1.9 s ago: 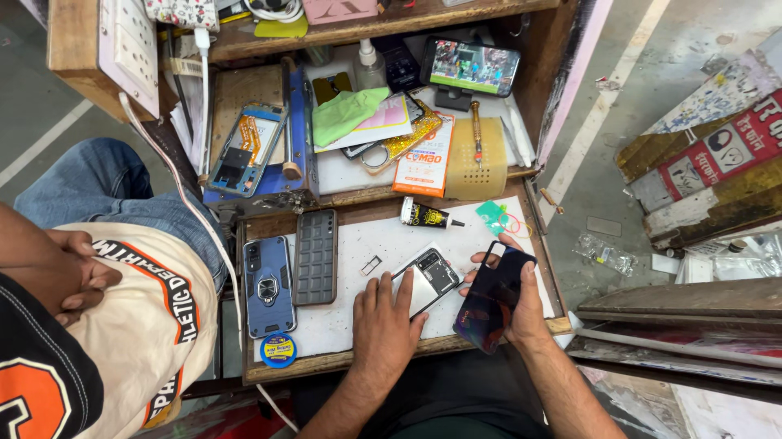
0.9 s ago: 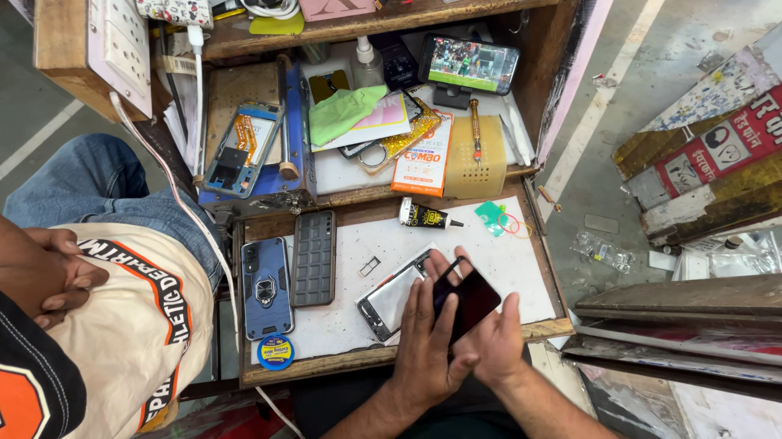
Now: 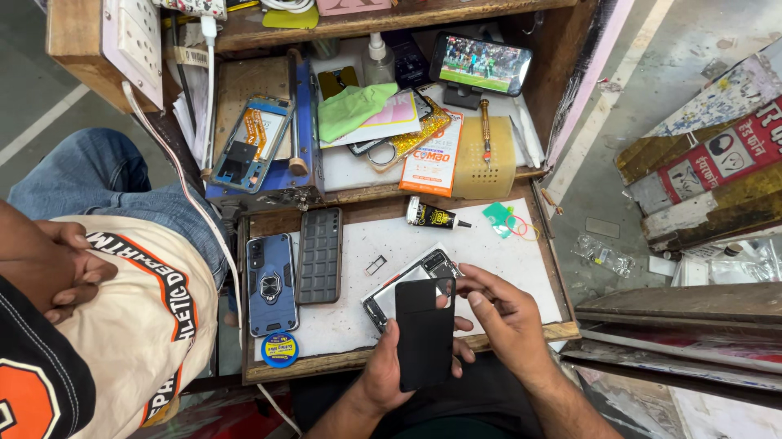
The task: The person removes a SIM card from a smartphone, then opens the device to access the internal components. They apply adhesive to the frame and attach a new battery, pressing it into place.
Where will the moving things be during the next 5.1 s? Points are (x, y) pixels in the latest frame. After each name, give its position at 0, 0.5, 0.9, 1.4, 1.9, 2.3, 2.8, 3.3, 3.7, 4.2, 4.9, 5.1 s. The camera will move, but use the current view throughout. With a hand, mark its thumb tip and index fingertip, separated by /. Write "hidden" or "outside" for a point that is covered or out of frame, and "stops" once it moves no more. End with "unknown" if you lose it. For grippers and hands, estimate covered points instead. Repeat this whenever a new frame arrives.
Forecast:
dark blue phone back cover: (425, 333) (431, 336) (454, 329) (406, 321) (425, 284) (424, 285) (423, 285) (414, 290) stops
left hand: (384, 318)/(447, 299) (407, 330)/(455, 308) (456, 363)/(451, 307) (409, 348)/(408, 294) (435, 311)/(422, 271) (434, 316)/(423, 276) (438, 316)/(426, 275) (412, 329)/(418, 295) (418, 319)/(417, 297) (425, 320)/(420, 295) (426, 325)/(413, 283) (426, 326)/(413, 285)
right hand: (473, 296)/(463, 267) (462, 292)/(462, 283) (469, 298)/(468, 285) (502, 278)/(502, 277) (508, 267)/(508, 249) (450, 288)/(449, 264) (448, 286)/(451, 264) (441, 285)/(437, 256) (432, 286)/(423, 264) (428, 288)/(424, 265) (441, 277)/(436, 253) (443, 277)/(435, 257)

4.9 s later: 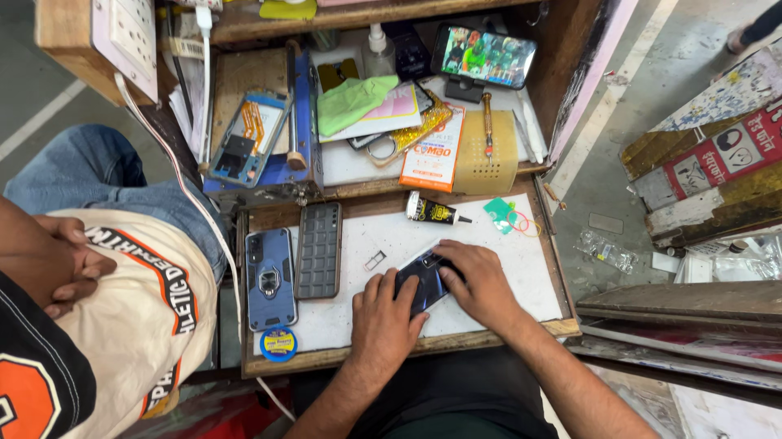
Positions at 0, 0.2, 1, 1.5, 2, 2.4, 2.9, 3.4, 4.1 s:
dark blue phone back cover: (418, 284) (417, 285) (422, 283) (365, 293) (375, 301) (369, 299) (370, 298) (381, 291) (423, 310)
left hand: (426, 320)/(413, 278) (426, 321)/(413, 280) (433, 315)/(405, 264) (329, 294)/(381, 279) (338, 302)/(391, 288) (333, 299)/(388, 279) (334, 299)/(387, 281) (361, 298)/(393, 275) (391, 315)/(436, 300)
right hand: (441, 272)/(436, 248) (443, 273)/(435, 253) (445, 256)/(431, 249) (503, 256)/(497, 246) (455, 278)/(444, 265) (447, 288)/(426, 260) (442, 298)/(430, 283) (586, 266)/(587, 259) (476, 284)/(468, 274)

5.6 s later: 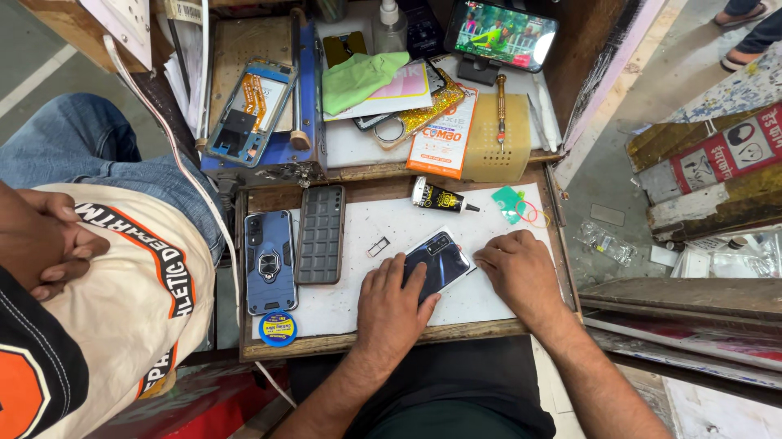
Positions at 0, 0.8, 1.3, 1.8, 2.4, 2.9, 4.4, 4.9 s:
right hand: (480, 264)/(479, 256) (380, 204)/(390, 195) (499, 249)/(494, 232) (448, 281)/(438, 260) (425, 295)/(417, 260) (464, 302)/(457, 281) (458, 232)/(459, 225) (321, 177)/(306, 170)

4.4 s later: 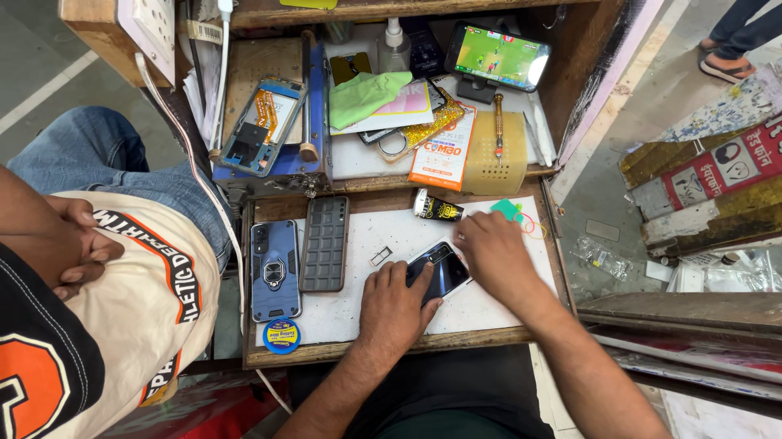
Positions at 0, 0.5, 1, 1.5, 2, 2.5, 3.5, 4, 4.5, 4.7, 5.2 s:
dark blue phone back cover: (428, 276) (427, 277) (426, 278) (420, 282) (414, 290) stops
opened smartphone body: (426, 277) (426, 277) (426, 278) (420, 282) (414, 290) stops
left hand: (438, 305)/(426, 266) (437, 304)/(425, 271) (441, 307)/(427, 269) (424, 316)/(415, 279) (408, 334)/(388, 300) (388, 339)/(385, 303) (383, 325)/(395, 272) (381, 323)/(394, 270) (391, 333)/(391, 270) (406, 330)/(395, 267) (412, 327)/(395, 270)
right hand: (458, 244)/(458, 237) (325, 188)/(311, 181) (449, 291)/(435, 266) (440, 281)/(427, 258) (447, 274)/(436, 256) (454, 280)/(443, 258) (455, 289)/(453, 260) (441, 290)/(440, 250) (443, 293)/(424, 252) (442, 295)/(422, 255) (422, 312)/(405, 268)

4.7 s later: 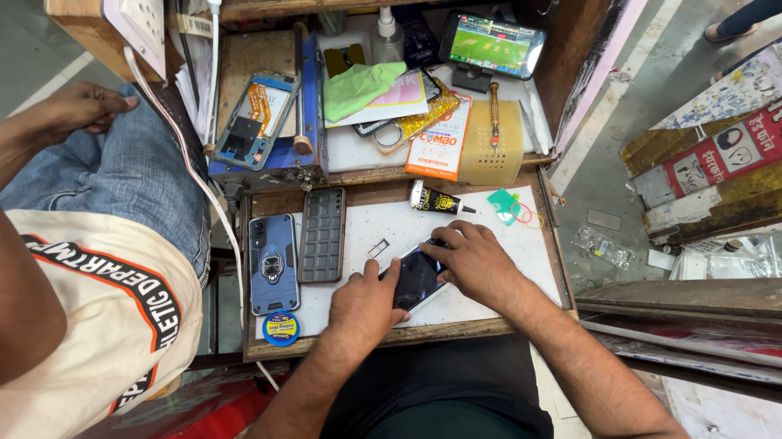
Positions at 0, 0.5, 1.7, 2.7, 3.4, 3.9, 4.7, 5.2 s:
dark blue phone back cover: (415, 280) (411, 280) (436, 265) (440, 261) (450, 262) stops
opened smartphone body: (415, 280) (411, 280) (436, 265) (440, 261) (450, 262) stops
small SIM card tray: (378, 248) (378, 248) (378, 248) (378, 248) (377, 264) (376, 275) (397, 265) (399, 268)
left hand: (407, 321)/(394, 260) (412, 318)/(394, 263) (436, 318)/(407, 263) (377, 264)/(368, 247) (380, 269)/(375, 267) (381, 279)/(381, 281) (385, 266)/(385, 249) (385, 267)/(387, 252)
right hand: (442, 286)/(421, 246) (422, 303)/(404, 260) (444, 317)/(450, 274) (433, 292)/(433, 249) (396, 275)/(380, 247) (395, 284)/(378, 267) (408, 261)/(403, 260) (405, 269)/(401, 259)

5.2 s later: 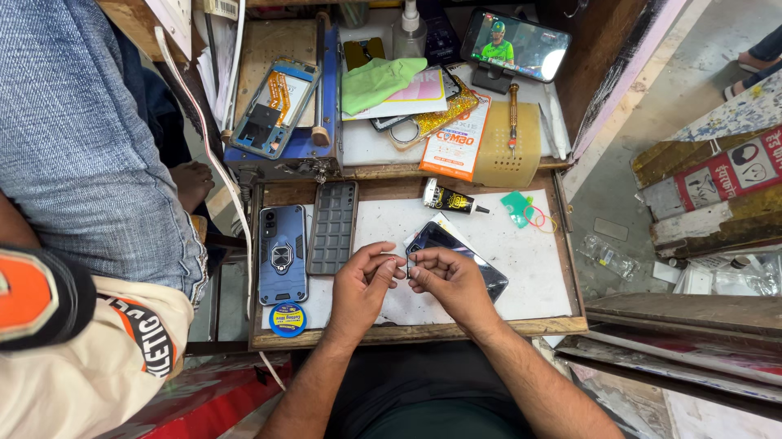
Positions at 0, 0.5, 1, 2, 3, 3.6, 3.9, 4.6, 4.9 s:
opened smartphone body: (458, 262) (458, 262) (458, 262) (458, 262) (452, 261) (470, 252) (457, 278) (443, 276) (441, 277)
small SIM card tray: (407, 266) (405, 267) (407, 271) (407, 269) (401, 265) (417, 253) (429, 246) (409, 250) (423, 254)
left hand: (391, 264)/(394, 250) (394, 266)/(401, 257) (406, 267)/(406, 260) (405, 274)/(406, 270) (397, 266)/(400, 261) (415, 257)/(418, 253) (427, 251)/(430, 247) (409, 250)/(408, 247) (417, 251)/(415, 243)
right hand: (412, 268)/(407, 257) (413, 271)/(407, 259) (409, 273)/(405, 264) (412, 273)/(412, 265) (428, 294)/(443, 240) (476, 215)/(459, 201) (449, 235)/(430, 226) (437, 243)/(429, 234) (431, 248)/(420, 235)

